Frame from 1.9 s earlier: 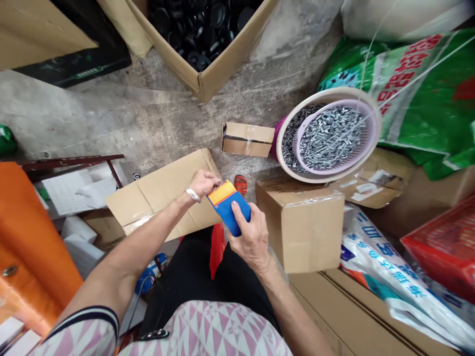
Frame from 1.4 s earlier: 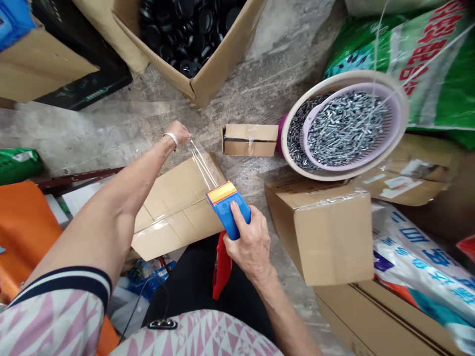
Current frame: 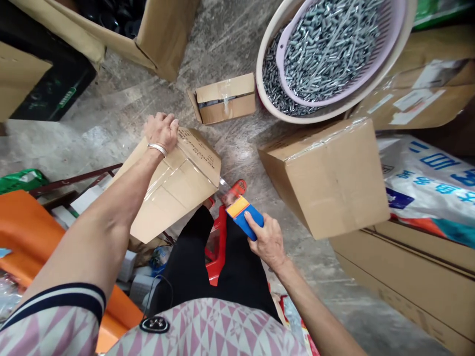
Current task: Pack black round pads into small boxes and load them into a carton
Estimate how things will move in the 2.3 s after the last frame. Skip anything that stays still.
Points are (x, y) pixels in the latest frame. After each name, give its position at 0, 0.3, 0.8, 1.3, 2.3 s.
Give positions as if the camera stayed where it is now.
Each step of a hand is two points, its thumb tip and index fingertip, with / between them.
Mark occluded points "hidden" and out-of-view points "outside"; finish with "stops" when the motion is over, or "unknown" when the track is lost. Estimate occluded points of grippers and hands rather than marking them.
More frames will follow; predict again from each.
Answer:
blue and orange tape dispenser: (243, 214) (225, 197) (240, 207) (230, 154) (230, 143)
left hand: (177, 120)/(175, 119) (176, 120)/(174, 118) (173, 119)/(163, 105) stops
right hand: (254, 233)/(246, 213) (228, 213)/(224, 194) (238, 212)/(239, 202) (231, 161)/(233, 156) (227, 146)/(232, 142)

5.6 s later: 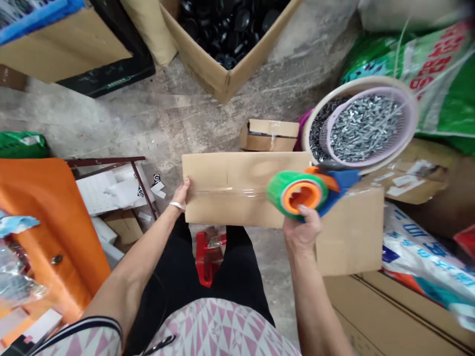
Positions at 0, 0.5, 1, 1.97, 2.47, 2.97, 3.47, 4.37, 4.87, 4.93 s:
blue and orange tape dispenser: (308, 193) (171, 195) (166, 198) (171, 205) (180, 206) (180, 218) (186, 274) (186, 230) (208, 147) (212, 133)
large brown cardboard carton: hidden (242, 185) (242, 185) (242, 185) (248, 188) (250, 190) (261, 196) (257, 191) (245, 188) (244, 188)
right hand: (298, 208)/(303, 197) (173, 213)/(176, 186) (166, 218)/(171, 192) (161, 224)/(176, 197) (173, 221)/(187, 203) (173, 236)/(187, 217) (182, 287)/(196, 271) (185, 240)/(192, 233) unknown

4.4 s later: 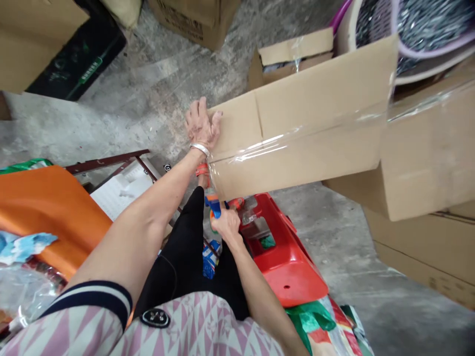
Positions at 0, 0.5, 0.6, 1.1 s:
blue and orange tape dispenser: (215, 208) (213, 88) (213, 63) (211, 74)
large brown cardboard carton: (301, 124) (281, 127) (277, 129) (264, 128)
left hand: (220, 109)/(206, 96) (202, 115)/(191, 108) (201, 124)/(192, 116) (187, 106)/(205, 107)

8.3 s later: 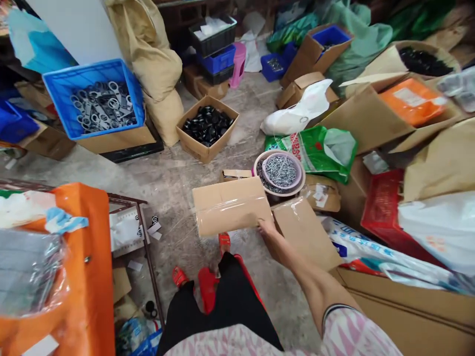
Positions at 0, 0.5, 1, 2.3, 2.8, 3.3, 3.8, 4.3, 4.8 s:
large brown cardboard carton: hidden (234, 219) (220, 244) (199, 224) (188, 226) (172, 229) (172, 229) hidden hidden

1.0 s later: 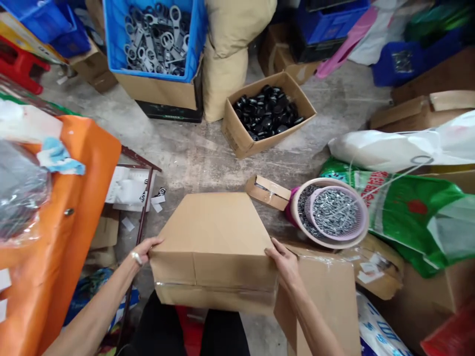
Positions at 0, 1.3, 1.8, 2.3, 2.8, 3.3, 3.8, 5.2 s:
large brown cardboard carton: (214, 249) (201, 215) (189, 214) (172, 212) (172, 212) hidden hidden hidden
left hand: (166, 237)/(166, 237) (170, 261)/(170, 263) (151, 323)/(150, 321) outside outside outside outside outside
right hand: (266, 247)/(269, 236) (200, 220)/(204, 213) unknown

